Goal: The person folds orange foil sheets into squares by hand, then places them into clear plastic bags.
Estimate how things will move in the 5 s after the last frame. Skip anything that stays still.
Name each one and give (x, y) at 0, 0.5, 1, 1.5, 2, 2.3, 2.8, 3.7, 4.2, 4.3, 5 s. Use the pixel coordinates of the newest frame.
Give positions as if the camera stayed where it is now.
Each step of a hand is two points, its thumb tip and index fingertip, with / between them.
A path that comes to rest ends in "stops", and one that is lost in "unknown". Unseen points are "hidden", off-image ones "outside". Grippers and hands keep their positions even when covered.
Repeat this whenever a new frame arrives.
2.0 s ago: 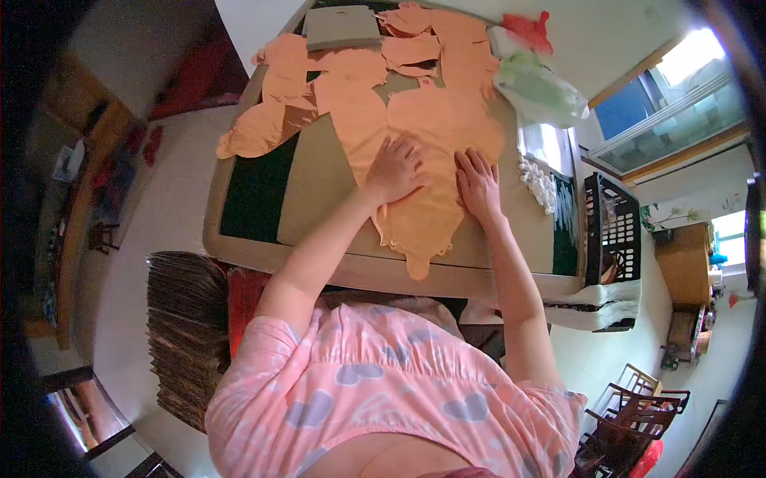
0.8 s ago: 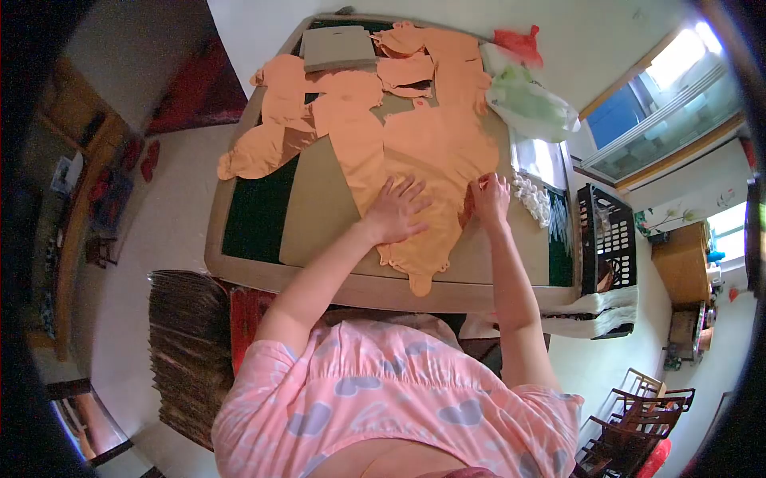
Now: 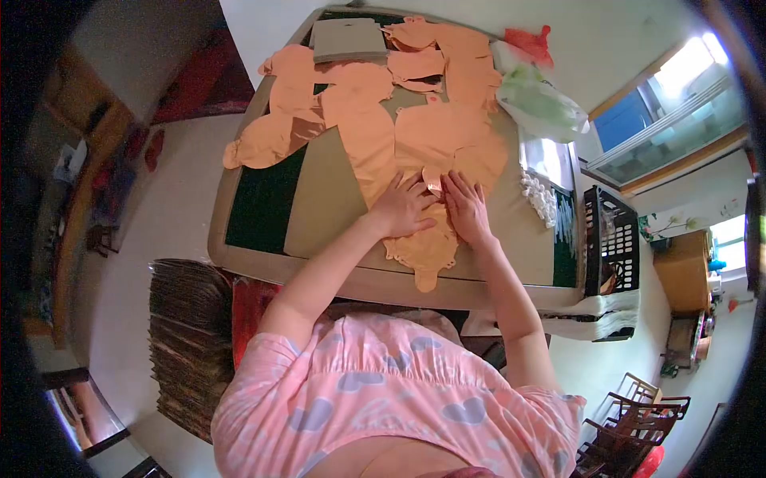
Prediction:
left hand: (433, 223)/(437, 195) (445, 169)/(443, 145) (444, 170)/(440, 143) (445, 169)/(433, 140) (444, 169)/(434, 139) (445, 168)/(434, 140) (444, 170)/(434, 140) (445, 169)/(441, 142) unknown
right hand: (449, 197)/(448, 176) (449, 196)/(449, 177) (483, 127)/(496, 125) (447, 95)/(452, 84) (469, 123)/(481, 119) (466, 117)/(477, 113) (459, 161)/(453, 141) (463, 158)/(472, 144) (489, 162)/(502, 161) (495, 163)/(505, 164) (458, 163)/(458, 146)

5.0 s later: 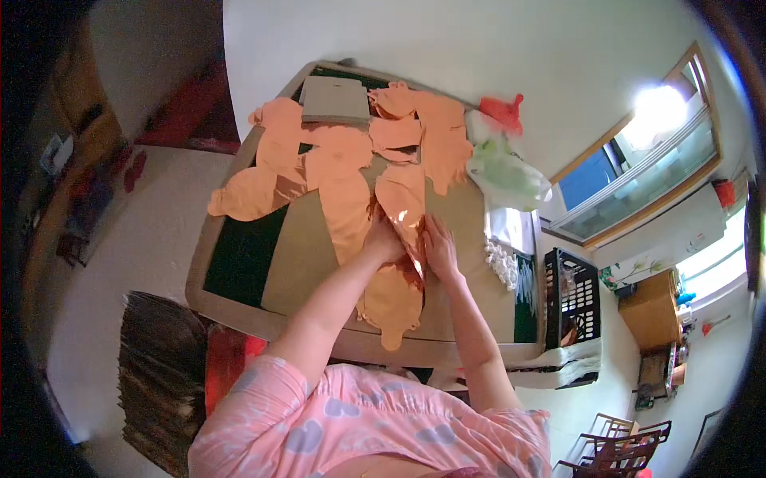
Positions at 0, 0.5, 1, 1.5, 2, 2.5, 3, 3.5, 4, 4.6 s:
left hand: (415, 236)/(407, 203) (401, 217)/(405, 205) (400, 237)/(403, 226) (406, 240)/(405, 231) (412, 223)/(419, 205) (424, 204)/(425, 195) (415, 231)/(414, 212) (401, 245)/(403, 224) stops
right hand: (427, 233)/(428, 217) (420, 237)/(420, 221) (420, 238)/(419, 221) (420, 239)/(419, 221) (422, 234)/(421, 217) (421, 234)/(421, 219) (420, 237)/(420, 218) (421, 253)/(413, 239) (437, 309)/(422, 295) (418, 234)/(415, 219)

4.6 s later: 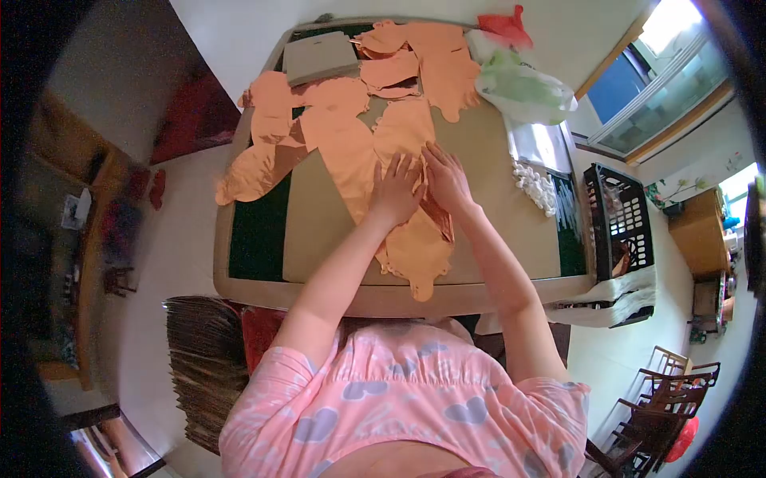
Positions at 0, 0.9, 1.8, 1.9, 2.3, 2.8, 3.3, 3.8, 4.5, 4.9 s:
left hand: (422, 186)/(416, 160) (388, 135)/(378, 133) (413, 115)/(410, 122) (404, 116)/(398, 115) (342, 165)/(325, 161) (361, 137)/(351, 138) (401, 150)/(393, 136) (404, 169)/(388, 146) (414, 175)/(409, 150) (385, 162)/(378, 144)

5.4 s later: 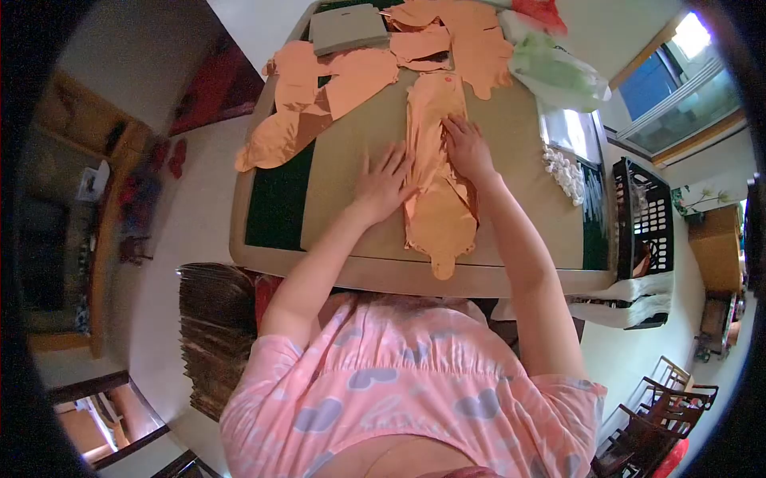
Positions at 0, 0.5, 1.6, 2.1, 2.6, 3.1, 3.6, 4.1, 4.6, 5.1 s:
gray cardboard sheet: (348, 25) (348, 25) (348, 25) (348, 25) (345, 22) (347, 25) (376, 56) (401, 179) (449, 184) (436, 174)
left hand: (414, 185)/(408, 152) (408, 246)/(404, 199) (383, 226)/(385, 219) (352, 97)/(355, 87) (349, 45)/(350, 40) (343, 45)/(345, 44) (359, 82)/(360, 76) (386, 213)/(392, 205) (442, 209)/(444, 182) (430, 198)/(429, 173)
right hand: (448, 136)/(447, 119) (448, 135)/(446, 119) (449, 135)/(446, 120) (449, 135)/(447, 120) (451, 133)/(448, 117) (451, 134)/(448, 116) (450, 137)/(449, 120) (450, 129)/(446, 119) (452, 128)/(446, 118) (475, 150)/(474, 132)

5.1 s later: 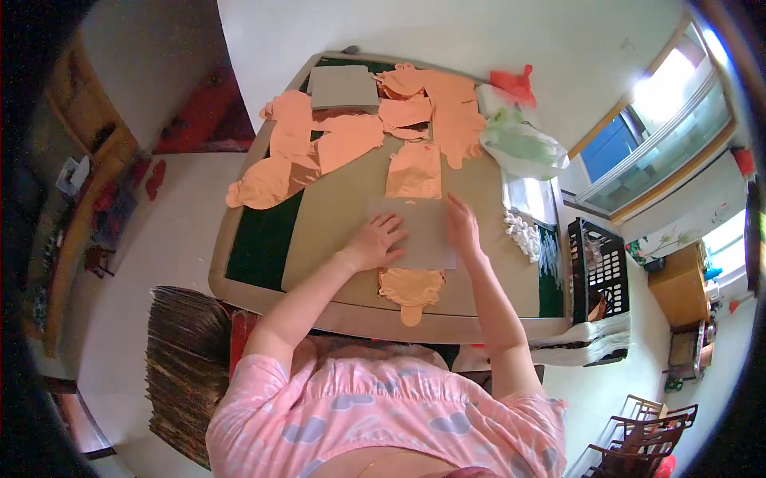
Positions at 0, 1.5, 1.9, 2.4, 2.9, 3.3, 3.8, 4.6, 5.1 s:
orange foil balloon sheet: (413, 227) (413, 252) (413, 251) (412, 252) (413, 254) (413, 251) (414, 241) (412, 219) (412, 219)
gray cardboard sheet: (410, 233) (413, 234) (413, 234) (413, 234) (413, 234) (418, 233) (500, 269) (418, 278) (413, 278)
left hand: (403, 253)/(404, 231) (408, 261)/(412, 225) (377, 237)/(376, 210) (399, 242)/(399, 221) (399, 245)/(398, 224) (399, 241)/(398, 219) (399, 234)/(395, 214) (411, 257)/(416, 241) (407, 258)/(414, 241)
right hand: (445, 213)/(445, 198) (431, 213)/(425, 199) (428, 224)/(423, 210) (432, 224)/(424, 211) (465, 282)/(460, 273) (453, 243)/(457, 245) (533, 286)/(533, 286) (459, 285)/(464, 284) (419, 272)/(419, 253)

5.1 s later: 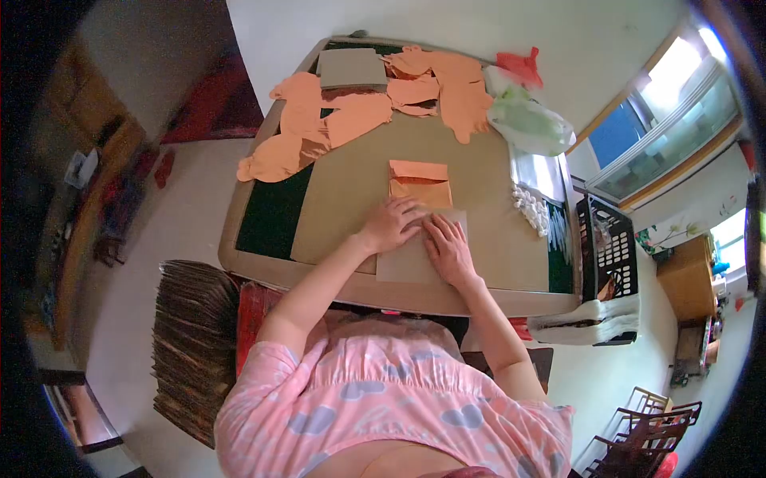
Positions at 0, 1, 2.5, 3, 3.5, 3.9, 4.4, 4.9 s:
orange foil balloon sheet: (420, 188) (421, 184) (416, 227) (414, 234) (415, 226) (416, 228) (417, 229) (424, 230)
left hand: (416, 228)/(423, 210) (397, 190)/(387, 187) (385, 215)/(392, 205) (392, 261)/(392, 253) (418, 297)/(420, 277) (418, 298)/(419, 276) (419, 228)/(419, 204) (417, 239)/(415, 210)
right hand: (428, 241)/(428, 222) (426, 243)/(424, 220) (431, 210)/(427, 198) (427, 227)/(428, 207) (427, 220)/(427, 202) (426, 227)/(429, 206) (426, 229)/(427, 208) (466, 213)/(470, 210)

